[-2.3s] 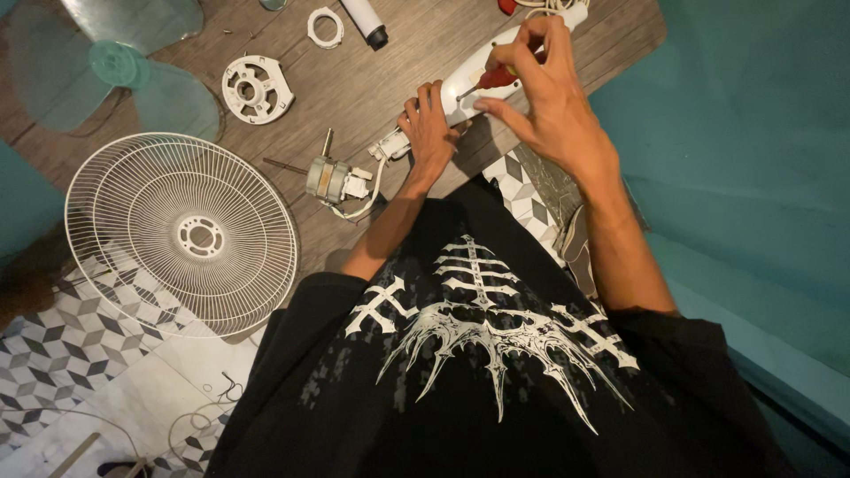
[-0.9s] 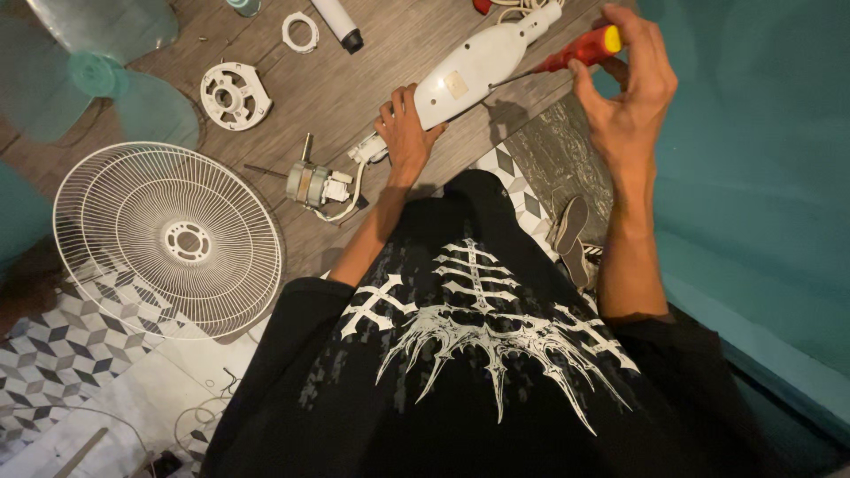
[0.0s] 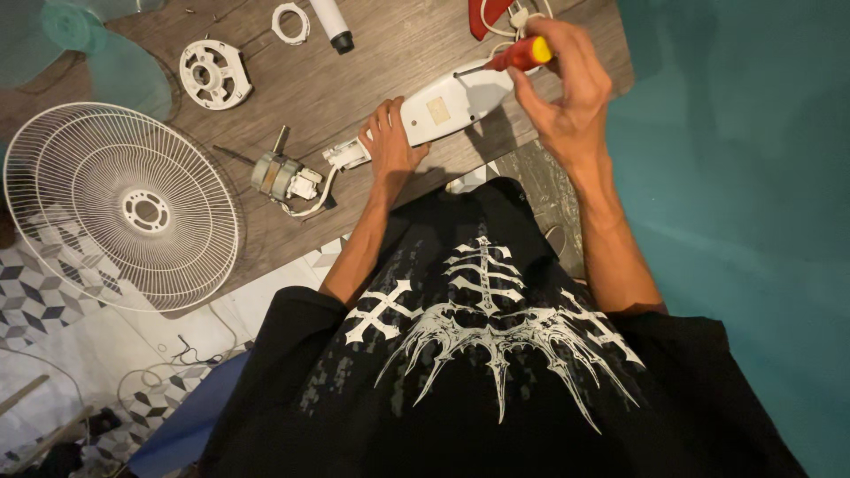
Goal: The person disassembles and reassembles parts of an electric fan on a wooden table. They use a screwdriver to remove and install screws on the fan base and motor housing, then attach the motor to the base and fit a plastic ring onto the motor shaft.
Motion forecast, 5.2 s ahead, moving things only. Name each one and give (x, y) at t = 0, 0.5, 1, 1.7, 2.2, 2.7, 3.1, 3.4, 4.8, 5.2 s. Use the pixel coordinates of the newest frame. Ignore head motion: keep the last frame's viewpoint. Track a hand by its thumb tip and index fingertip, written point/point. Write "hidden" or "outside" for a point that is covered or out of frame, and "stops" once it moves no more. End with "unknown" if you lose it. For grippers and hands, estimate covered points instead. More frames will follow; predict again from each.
red screwdriver with yellow cap: (513, 57) (504, 55) (506, 51) (509, 29) (506, 20) (503, 21) (492, 19) (491, 33) (493, 25) (494, 19)
left hand: (429, 146)/(402, 96) (463, 135)/(437, 72) (464, 134)/(446, 70) stops
right hand: (513, 70)/(533, 26) (492, 73)/(510, 25) (493, 69)/(513, 32) (491, 42)/outside (487, 43)/outside (504, 43)/outside (490, 43)/outside (478, 66)/(486, 12) (494, 41)/outside (480, 39)/outside

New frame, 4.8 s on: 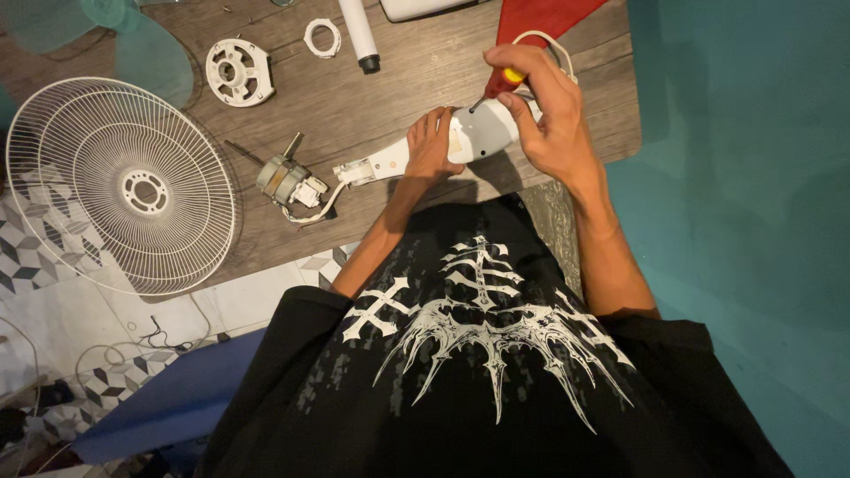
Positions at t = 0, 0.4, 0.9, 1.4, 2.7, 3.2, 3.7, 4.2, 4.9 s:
red screwdriver with yellow cap: (501, 82) (502, 77) (508, 77) (514, 80) (510, 75) (516, 77) (514, 74) (520, 69) (540, 69)
right hand: (500, 95)/(499, 60) (487, 91)/(502, 49) (492, 92)/(508, 49) (519, 99)/(508, 58) (490, 104)/(509, 54) (506, 104)/(514, 55) (511, 100)/(512, 57) (530, 83)/(522, 46) (540, 84)/(546, 39)

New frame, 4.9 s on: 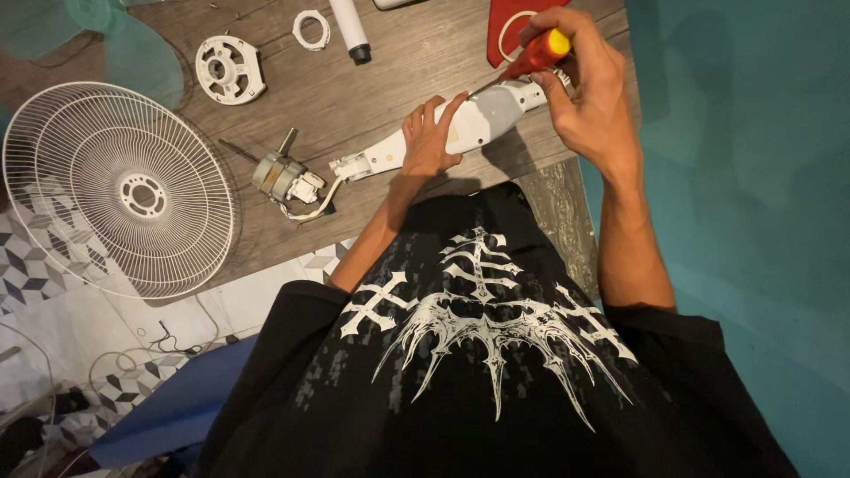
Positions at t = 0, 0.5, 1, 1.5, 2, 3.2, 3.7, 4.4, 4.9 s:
red screwdriver with yellow cap: (533, 57) (543, 69) (577, 109) (564, 115) (555, 122) (514, 125) (520, 131) (524, 122) (512, 132)
left hand: (457, 162)/(460, 96) (459, 161)/(463, 95) (459, 157)/(450, 90) stops
right hand: (533, 72)/(537, 25) (548, 82)/(563, 38) (571, 116)/(611, 75) (557, 123)/(592, 86) (549, 131)/(577, 96) (503, 141)/(507, 114) (516, 146)/(512, 120) (517, 141)/(515, 108) (502, 143)/(511, 110)

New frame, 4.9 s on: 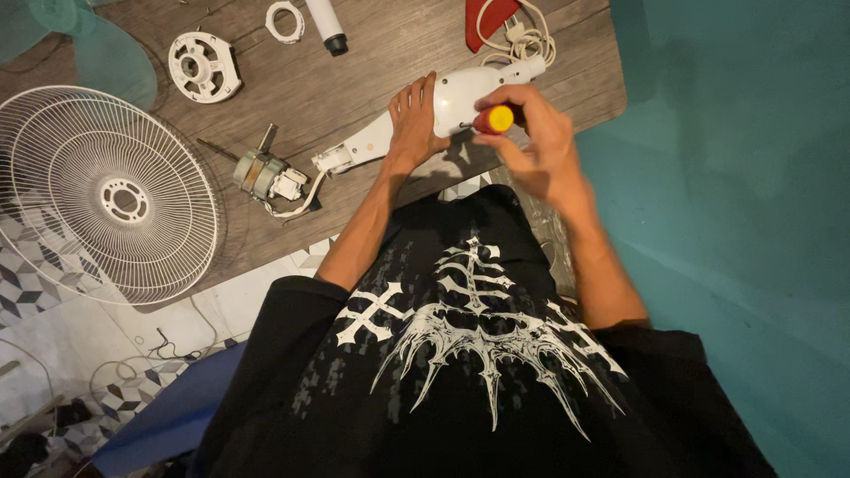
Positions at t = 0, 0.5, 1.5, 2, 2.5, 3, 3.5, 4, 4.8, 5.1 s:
red screwdriver with yellow cap: (490, 121) (484, 117) (493, 115) (496, 93) (487, 102) (478, 106) (479, 104) (485, 91) stops
left hand: (448, 145)/(431, 73) (448, 143)/(431, 70) (447, 141)/(431, 67) (448, 139)/(432, 65) (444, 136)/(430, 64) (442, 129)/(427, 59) (442, 126)/(428, 53) stops
right hand: (481, 132)/(488, 97) (462, 130)/(488, 95) (487, 122)/(507, 106) (484, 125)/(482, 83) (480, 86)/(503, 71) (484, 117)/(473, 90) (476, 102)/(484, 77) (466, 97)/(492, 64) (467, 78)/(499, 48) (491, 93)/(479, 72)

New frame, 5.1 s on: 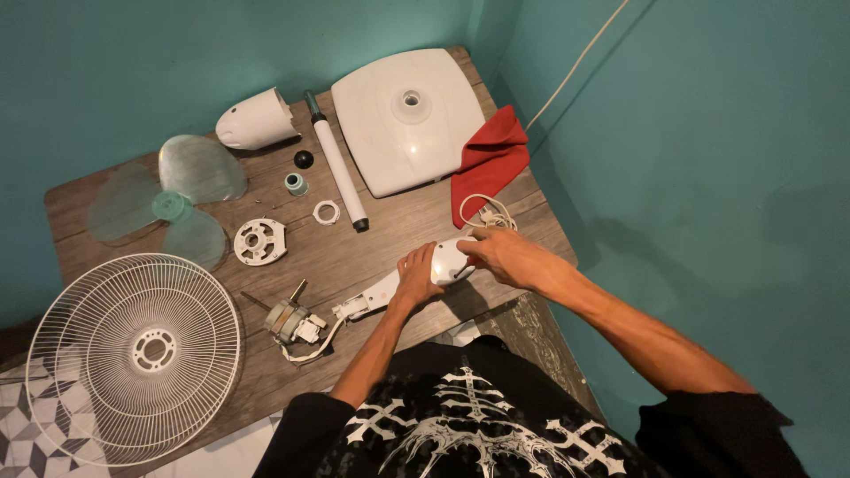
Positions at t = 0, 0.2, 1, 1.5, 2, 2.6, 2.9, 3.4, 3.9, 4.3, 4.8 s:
right hand: (476, 263)/(466, 251) (483, 265)/(468, 250) (479, 270)/(462, 260) (466, 265)/(475, 251) (479, 275)/(461, 260) (475, 275)/(468, 259) (485, 278)/(465, 262) (466, 268)/(477, 250) (485, 285)/(466, 270) (460, 262)/(487, 251) (492, 276)/(471, 264)

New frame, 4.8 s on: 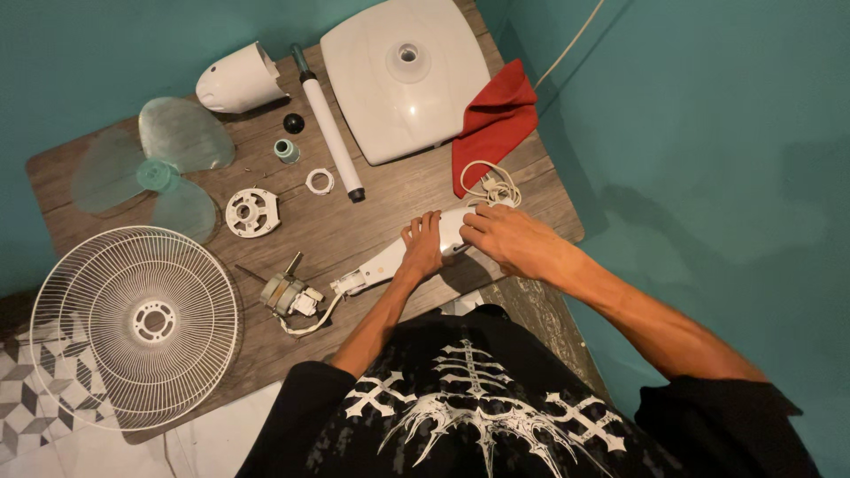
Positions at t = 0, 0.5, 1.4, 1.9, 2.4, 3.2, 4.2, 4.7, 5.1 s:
right hand: (493, 248)/(471, 236) (463, 235)/(483, 221) (458, 242)/(485, 230) (493, 256)/(465, 243) (462, 241)/(487, 226) (462, 249)/(470, 224) (463, 247)/(467, 225) (490, 249)/(472, 238) (479, 250)/(471, 219)

